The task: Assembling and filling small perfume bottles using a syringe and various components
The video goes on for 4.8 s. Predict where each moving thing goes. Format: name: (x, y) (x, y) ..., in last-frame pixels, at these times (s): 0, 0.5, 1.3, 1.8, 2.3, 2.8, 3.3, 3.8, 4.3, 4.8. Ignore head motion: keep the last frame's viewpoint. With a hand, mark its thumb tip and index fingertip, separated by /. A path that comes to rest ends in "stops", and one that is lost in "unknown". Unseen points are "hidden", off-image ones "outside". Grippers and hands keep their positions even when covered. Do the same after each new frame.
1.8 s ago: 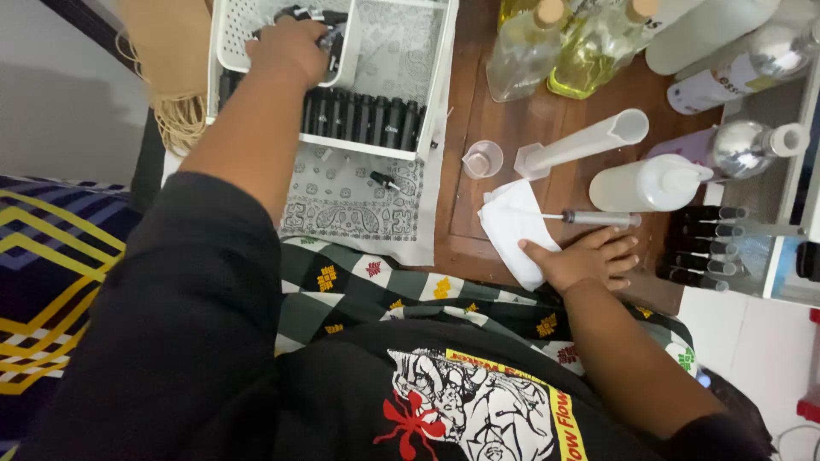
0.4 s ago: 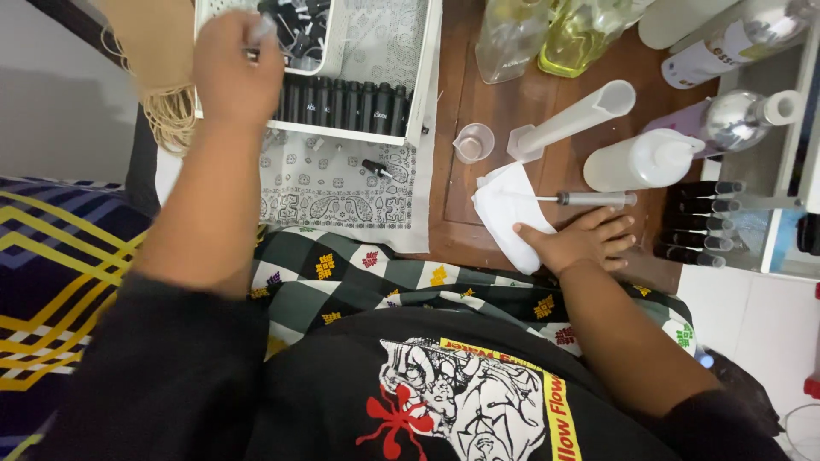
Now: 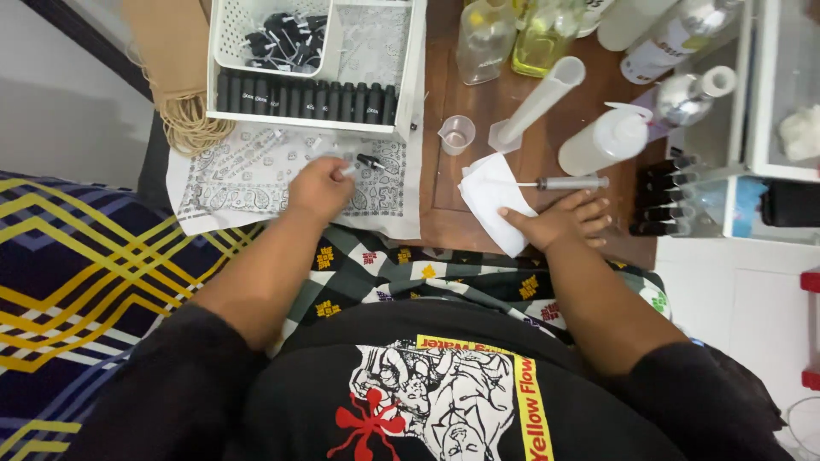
translucent graduated cylinder: (536, 105) (536, 105) (528, 100) (495, 119) (506, 183) (519, 170) (511, 182) (513, 208) (516, 217) (521, 225)
small clear measuring cup: (456, 133) (456, 133) (456, 133) (456, 133) (456, 133) (450, 133) (448, 167) (437, 207) (441, 218) (444, 225)
left hand: (352, 188)/(349, 173) (372, 189)/(374, 163) (538, 89)/(530, 58) (481, 105)/(466, 91) (509, 201)/(494, 145) (464, 156)/(426, 112) (460, 188)/(445, 153) (446, 231)/(437, 195) (445, 239)/(445, 205) (446, 242)/(448, 208)
right hand: (499, 210)/(590, 192) (523, 218)/(575, 187) (524, 213)/(528, 216) (518, 200)/(526, 175) (504, 212)/(513, 194) (531, 209)/(547, 184) (533, 208)/(541, 180) (535, 225)/(535, 200) (540, 234)/(537, 212) (544, 227)/(535, 221)

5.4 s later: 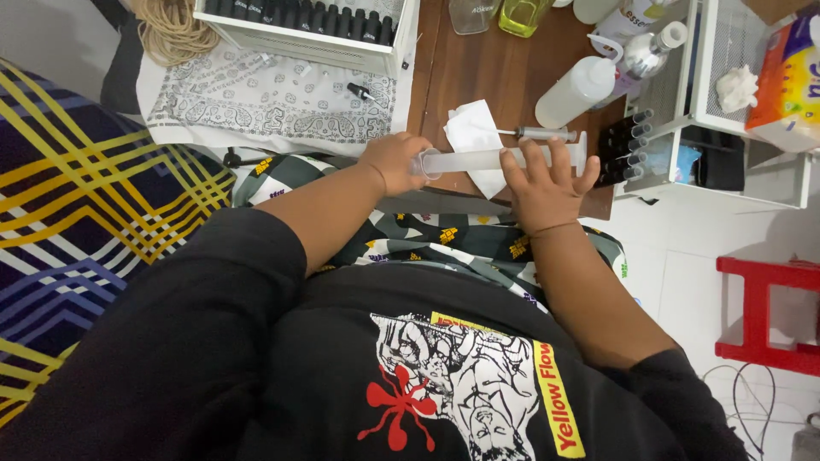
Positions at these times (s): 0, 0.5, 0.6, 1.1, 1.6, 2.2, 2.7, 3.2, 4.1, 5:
translucent graduated cylinder: (500, 159) (507, 143) (508, 144) (491, 145) (533, 127) (585, 132) (519, 22) outside outside outside
small clear measuring cup: (427, 164) (424, 153) (423, 150) (425, 135) (432, 99) (438, 97) stops
aluminium bottle with purple label: (638, 61) (638, 61) (638, 61) (638, 61) (638, 61) (638, 61) (638, 61) (638, 61) (638, 61) (612, 46)
white bottle stopper: (674, 35) (674, 35) (674, 35) (674, 35) (674, 35) (674, 35) (674, 35) (674, 35) (674, 35) (659, 13)
left hand: (428, 181)/(433, 150) (427, 174)/(427, 138) (428, 173)/(424, 135) (431, 159)/(423, 123) (443, 120)/(428, 88) (440, 128)/(425, 86) (428, 143)/(423, 97) (408, 120)/(413, 100) (407, 125)/(412, 113) (404, 131)/(410, 116)
right hand: (520, 158)/(510, 154) (534, 151)/(516, 131) (532, 152)/(520, 132) (516, 171)/(521, 144) (523, 163)/(534, 146) (541, 149)/(561, 131) (490, 53)/(503, 32) outside outside (647, 33)/(661, 48)

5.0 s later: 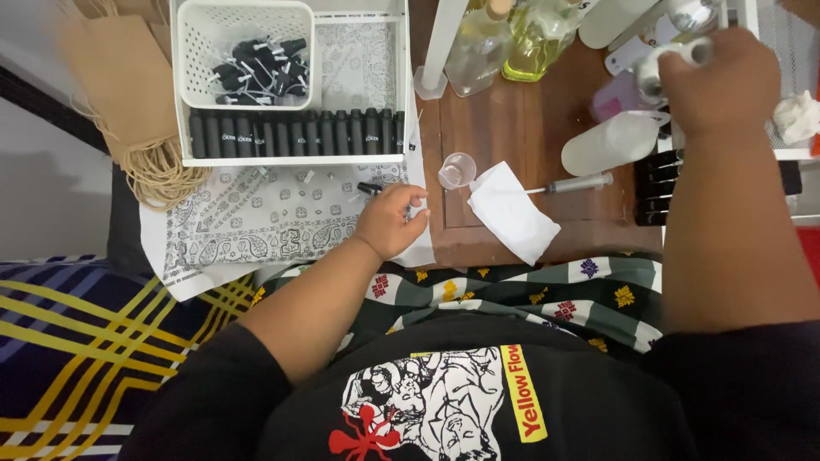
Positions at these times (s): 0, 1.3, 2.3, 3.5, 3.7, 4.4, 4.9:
aluminium bottle with purple label: (641, 85) (516, 116) (506, 122) stops
white bottle stopper: (698, 53) (549, 88) (541, 97) (543, 99) (539, 99) stops
right hand: (678, 60)/(697, 74) (536, 97)/(547, 94) (543, 111)/(535, 80) (537, 104)/(544, 89) (541, 120)/(532, 83) (519, 126)/(503, 93) (523, 110)/(540, 110)

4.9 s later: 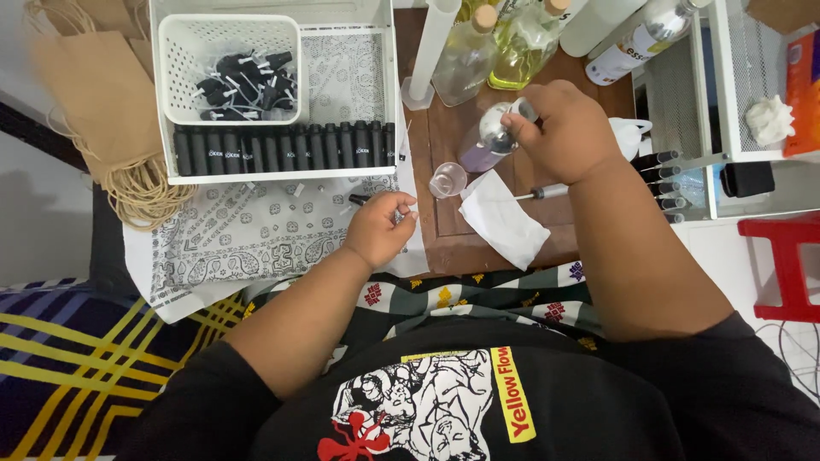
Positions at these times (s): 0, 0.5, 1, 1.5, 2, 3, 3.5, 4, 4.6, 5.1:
white bottle stopper: (523, 110) (536, 111) (549, 111) (511, 161) stops
plastic syringe with thin tube: (551, 191) (551, 191) (551, 191) (551, 191) (616, 218) outside (626, 143) (651, 154) (677, 142) (699, 133)
left hand: (413, 216)/(415, 203) (412, 216)/(415, 203) (415, 218)/(414, 205) (419, 216)/(417, 203) (420, 223)/(418, 216) (422, 221)/(421, 212) (488, 171)/(481, 140) (537, 132)/(523, 105) (531, 138)/(524, 126) (509, 244)/(491, 198)
right hand: (510, 119)/(526, 118) (518, 108)/(522, 110) (551, 105)/(553, 102) (512, 155)/(510, 153) (536, 197)/(553, 182) (652, 124)/(688, 106) (506, 122)/(516, 97) (506, 129)/(505, 110) (504, 130)/(490, 114) (533, 110)/(537, 83)

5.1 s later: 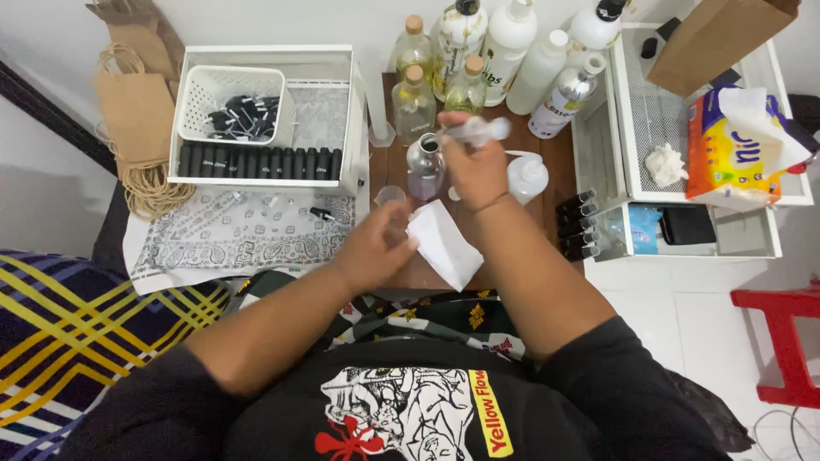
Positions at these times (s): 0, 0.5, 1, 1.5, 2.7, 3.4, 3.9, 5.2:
plastic syringe with thin tube: (474, 131) (550, 143) (477, 178) (454, 175) (451, 155) (481, 115) (445, 129) (452, 126)
left hand: (419, 249)/(411, 211) (344, 238)/(361, 241) (333, 234)/(357, 236) (327, 231)/(351, 232) (325, 232)/(350, 231) (362, 232)/(378, 227) (381, 202)/(379, 189) (367, 171)/(359, 151)
right hand: (445, 142)/(445, 120) (649, 164)/(553, 140) (548, 173)/(471, 176) (501, 159)/(447, 173) (515, 142)/(457, 145) (463, 121)/(469, 115) (427, 139)/(422, 132) (481, 134)/(436, 130)

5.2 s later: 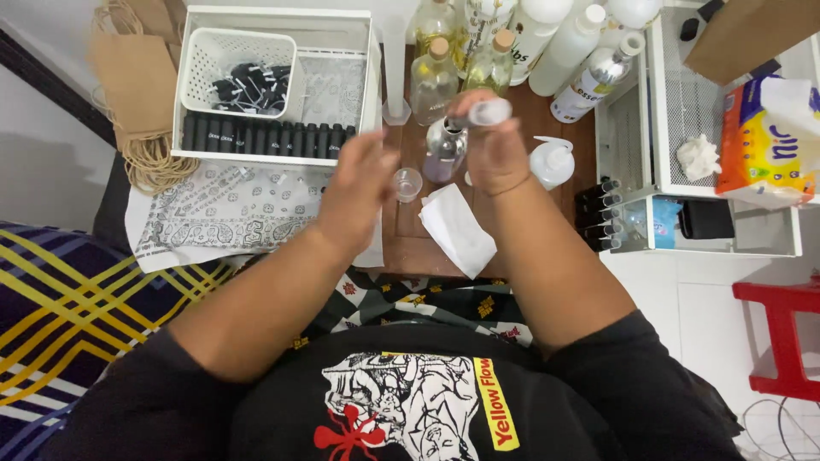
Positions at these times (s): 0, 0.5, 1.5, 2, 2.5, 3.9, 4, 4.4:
plastic syringe with thin tube: (483, 114) (543, 131) (461, 162) (527, 193) (528, 223) (543, 210) stops
left hand: (391, 160)/(380, 136) (323, 221)/(345, 226) (300, 218)/(332, 221) (296, 222)/(327, 225) (301, 229)/(329, 232) (317, 217)/(342, 226) (303, 217)/(335, 226) (286, 220)/(317, 228)
right hand: (514, 124)/(463, 116) (631, 131)/(534, 131) (506, 136)/(459, 156) (569, 181)/(538, 185) (558, 205)/(530, 219) (480, 203)/(485, 191) (474, 192)/(480, 175) (478, 183)/(484, 168)

